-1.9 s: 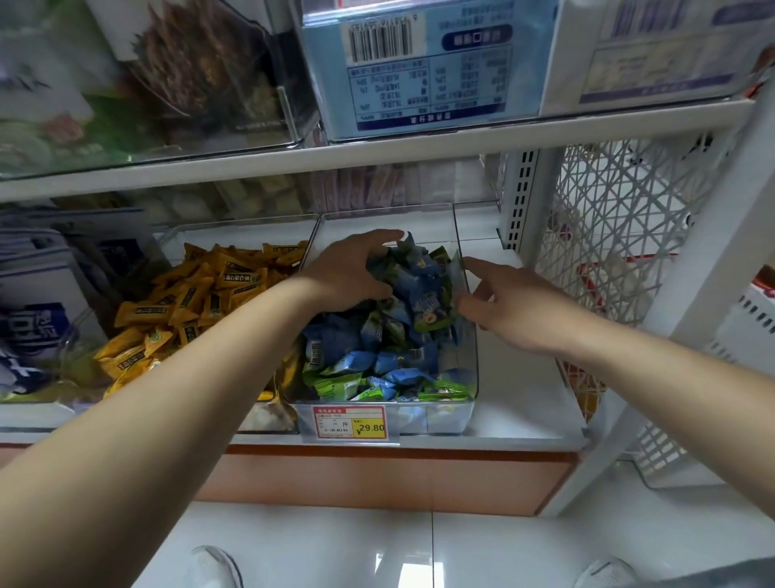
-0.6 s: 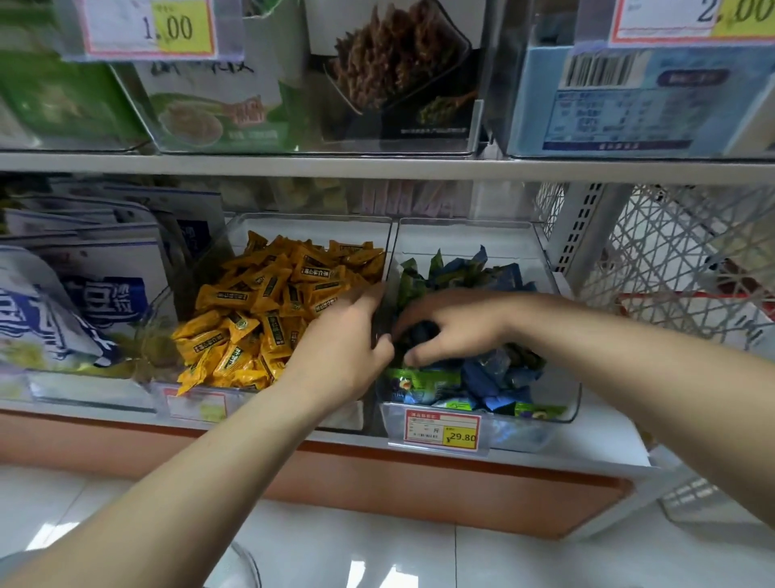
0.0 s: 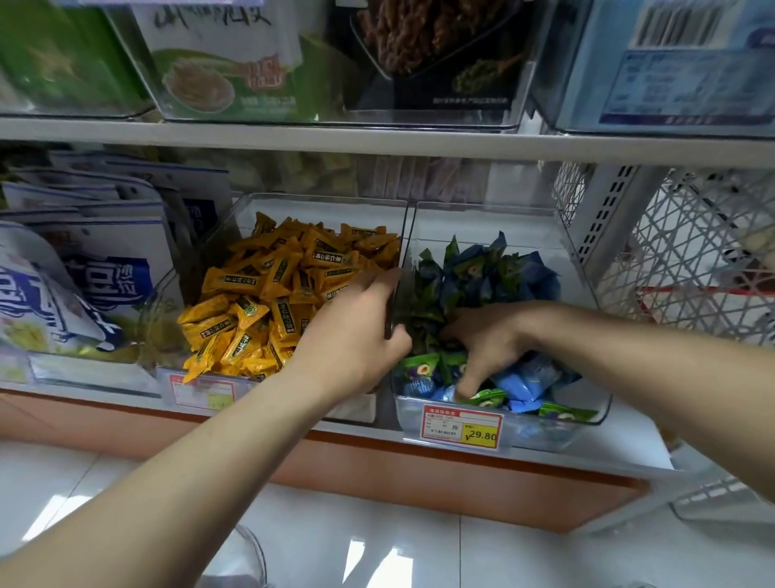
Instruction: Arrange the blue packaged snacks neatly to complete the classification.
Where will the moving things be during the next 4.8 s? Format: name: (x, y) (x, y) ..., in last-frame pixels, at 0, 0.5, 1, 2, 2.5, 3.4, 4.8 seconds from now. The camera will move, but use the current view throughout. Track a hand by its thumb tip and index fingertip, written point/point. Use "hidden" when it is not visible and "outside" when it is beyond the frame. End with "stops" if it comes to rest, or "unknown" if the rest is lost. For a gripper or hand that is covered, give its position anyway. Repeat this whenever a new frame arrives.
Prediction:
left hand: (407, 320)/(410, 264) (407, 323)/(410, 269) (417, 326)/(409, 269) (412, 336)/(410, 263) (412, 335)/(411, 263) (416, 336)/(411, 261) (408, 332)/(403, 269)
right hand: (453, 400)/(437, 340) (448, 292)/(443, 262) (455, 284)/(451, 261) (467, 278)/(464, 271) (490, 357)/(479, 357) (466, 350)/(466, 339) (479, 354)/(473, 365)

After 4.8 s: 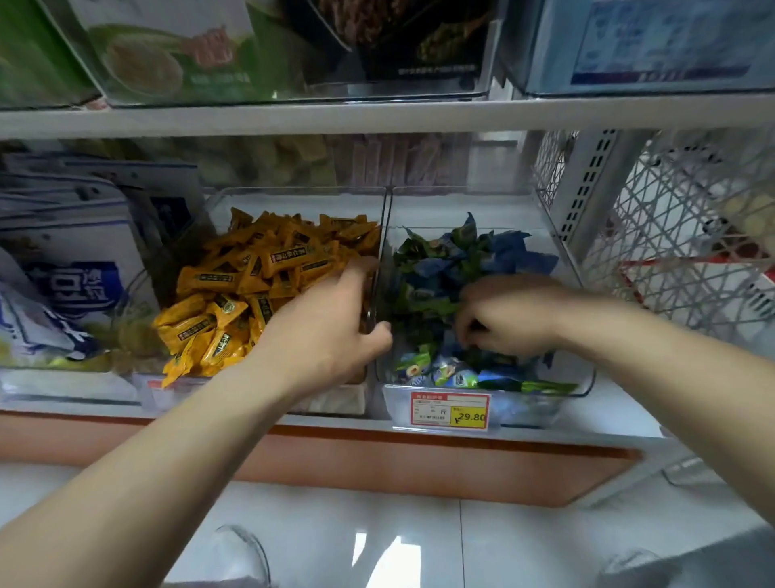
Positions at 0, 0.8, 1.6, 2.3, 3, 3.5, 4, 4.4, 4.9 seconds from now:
small yellow snack packet: hidden (429, 379) (429, 338) hidden hidden hidden hidden hidden hidden
left hand: (392, 319)/(383, 255) (394, 319)/(383, 259) (386, 281)/(380, 246) (308, 274)/(291, 252) (176, 375)/(171, 337) (180, 334)/(175, 334) (161, 386)/(170, 341) (162, 379)/(172, 338) (158, 405)/(167, 339)
right hand: (466, 337)/(461, 349) (446, 413)/(435, 350) (444, 339)/(429, 328) (391, 301)/(381, 283) (151, 347)/(147, 299) (243, 313)/(247, 282) (176, 369)/(176, 342) (208, 352)/(237, 338) (182, 371)/(170, 364)

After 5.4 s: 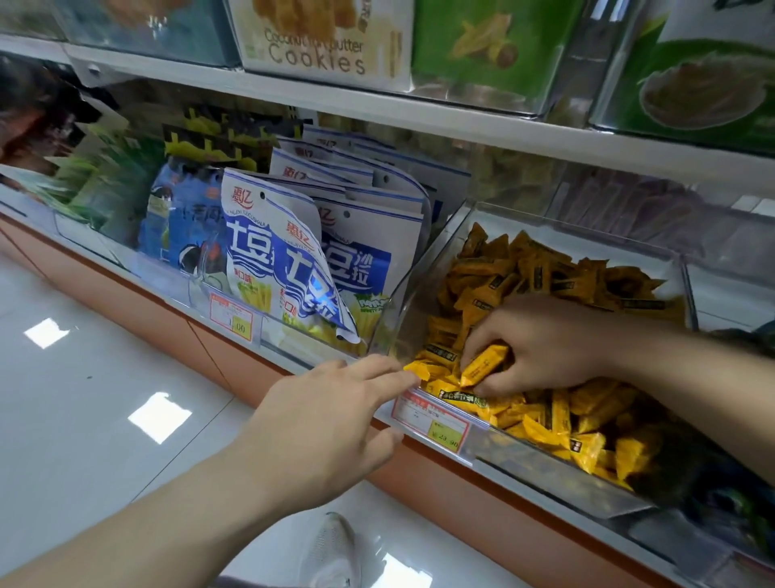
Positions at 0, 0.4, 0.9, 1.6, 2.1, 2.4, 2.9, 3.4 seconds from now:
clear bin of blue and green snacks: (739, 443) (739, 443) (739, 443) (767, 446) (754, 438) outside (756, 433) (737, 425)
clear bin of yellow snacks: (542, 354) (542, 354) (542, 354) (559, 355) (551, 351) (553, 352) (539, 351) (545, 353)
left hand: (417, 417)/(434, 348) (480, 386)/(479, 337) (632, 406)/(634, 335) (652, 410)/(653, 340) (636, 338)/(612, 270) (638, 333)/(616, 262) (648, 362)/(625, 306) (647, 362)/(634, 301)
right hand: (467, 390)/(454, 371) (533, 327)/(518, 298) (709, 405)/(683, 314) (700, 411)/(721, 335) (693, 393)/(692, 336) (732, 379)/(746, 337) (702, 406)/(723, 351) (682, 401)/(703, 352)

